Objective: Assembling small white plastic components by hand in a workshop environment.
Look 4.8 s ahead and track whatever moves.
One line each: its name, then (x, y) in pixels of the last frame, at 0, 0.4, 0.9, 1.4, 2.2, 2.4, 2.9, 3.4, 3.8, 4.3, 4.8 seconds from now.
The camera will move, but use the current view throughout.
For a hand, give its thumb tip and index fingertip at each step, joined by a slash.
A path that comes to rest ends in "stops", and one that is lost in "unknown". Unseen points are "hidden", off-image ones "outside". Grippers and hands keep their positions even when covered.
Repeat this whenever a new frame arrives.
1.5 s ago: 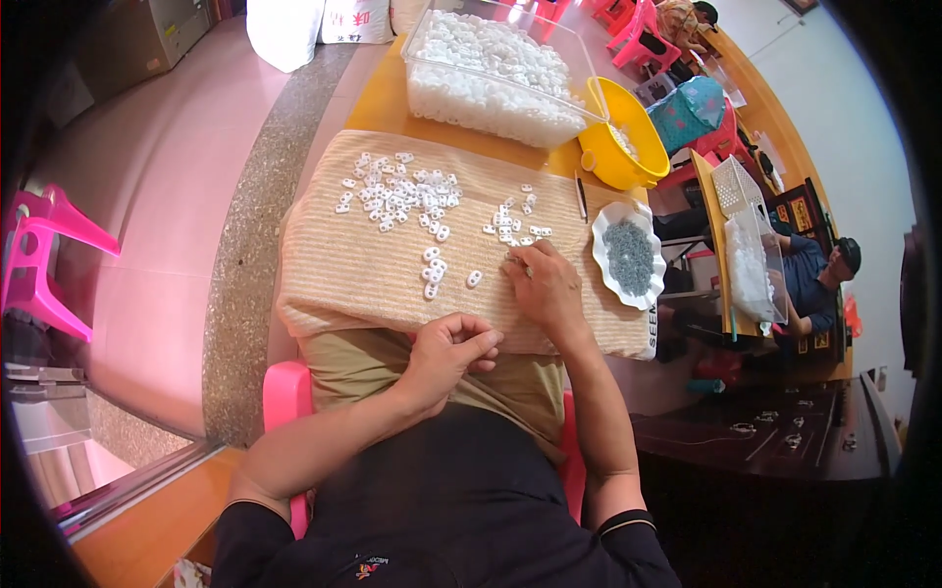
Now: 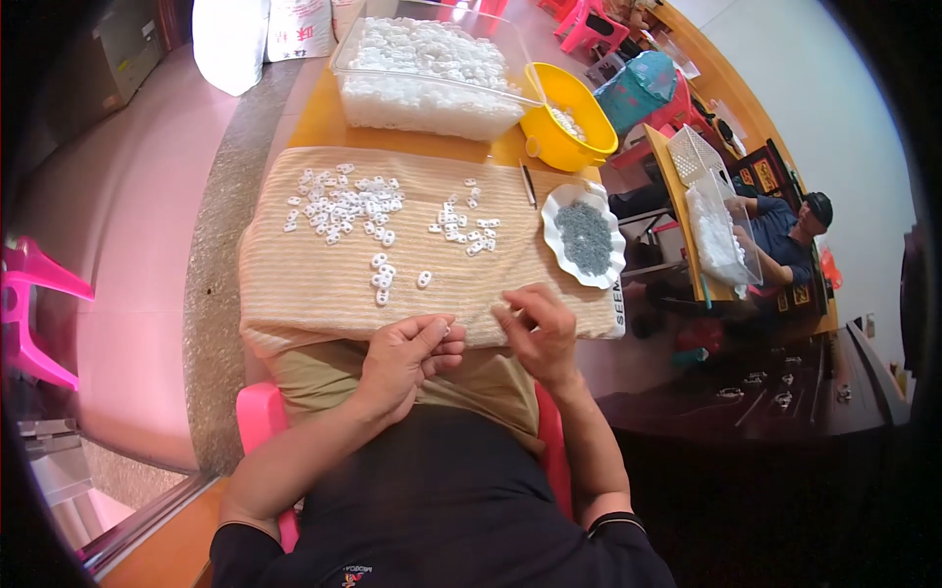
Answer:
small tangle of metal springs: (449, 328) (455, 333) (454, 333) (453, 333) (454, 333) (455, 333) (459, 341) (479, 343) (471, 350) (463, 338) (460, 334)
left hand: (439, 321)/(454, 321) (444, 328)/(455, 334) (445, 330)/(453, 336) (445, 330)/(453, 336) (444, 332)/(452, 337) (445, 333)/(454, 337) (450, 341)/(456, 334) (464, 344)/(472, 343) (465, 345)/(467, 353) (457, 339)/(459, 347) (453, 342)/(450, 343)
right hand: (498, 315)/(505, 299) (568, 284)/(581, 268) (566, 282)/(575, 262) (564, 275)/(567, 268) (569, 271)/(571, 268) (569, 269)/(570, 266) (564, 273)/(563, 272) (491, 347)/(489, 343) (478, 357)/(479, 351) (468, 347)/(467, 358) (469, 335)/(460, 351)

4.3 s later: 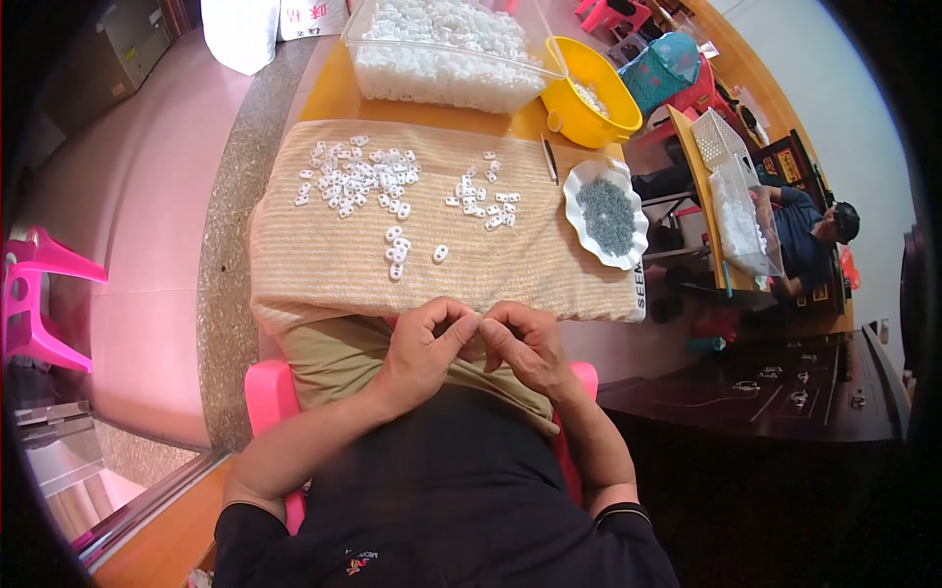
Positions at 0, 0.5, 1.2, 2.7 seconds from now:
left hand: (474, 317)/(476, 325) (469, 319)/(466, 320) (462, 306)/(461, 314) (454, 300)/(461, 310)
right hand: (485, 325)/(484, 336) (486, 313)/(477, 329) (500, 293)/(500, 292) (476, 314)/(481, 307)

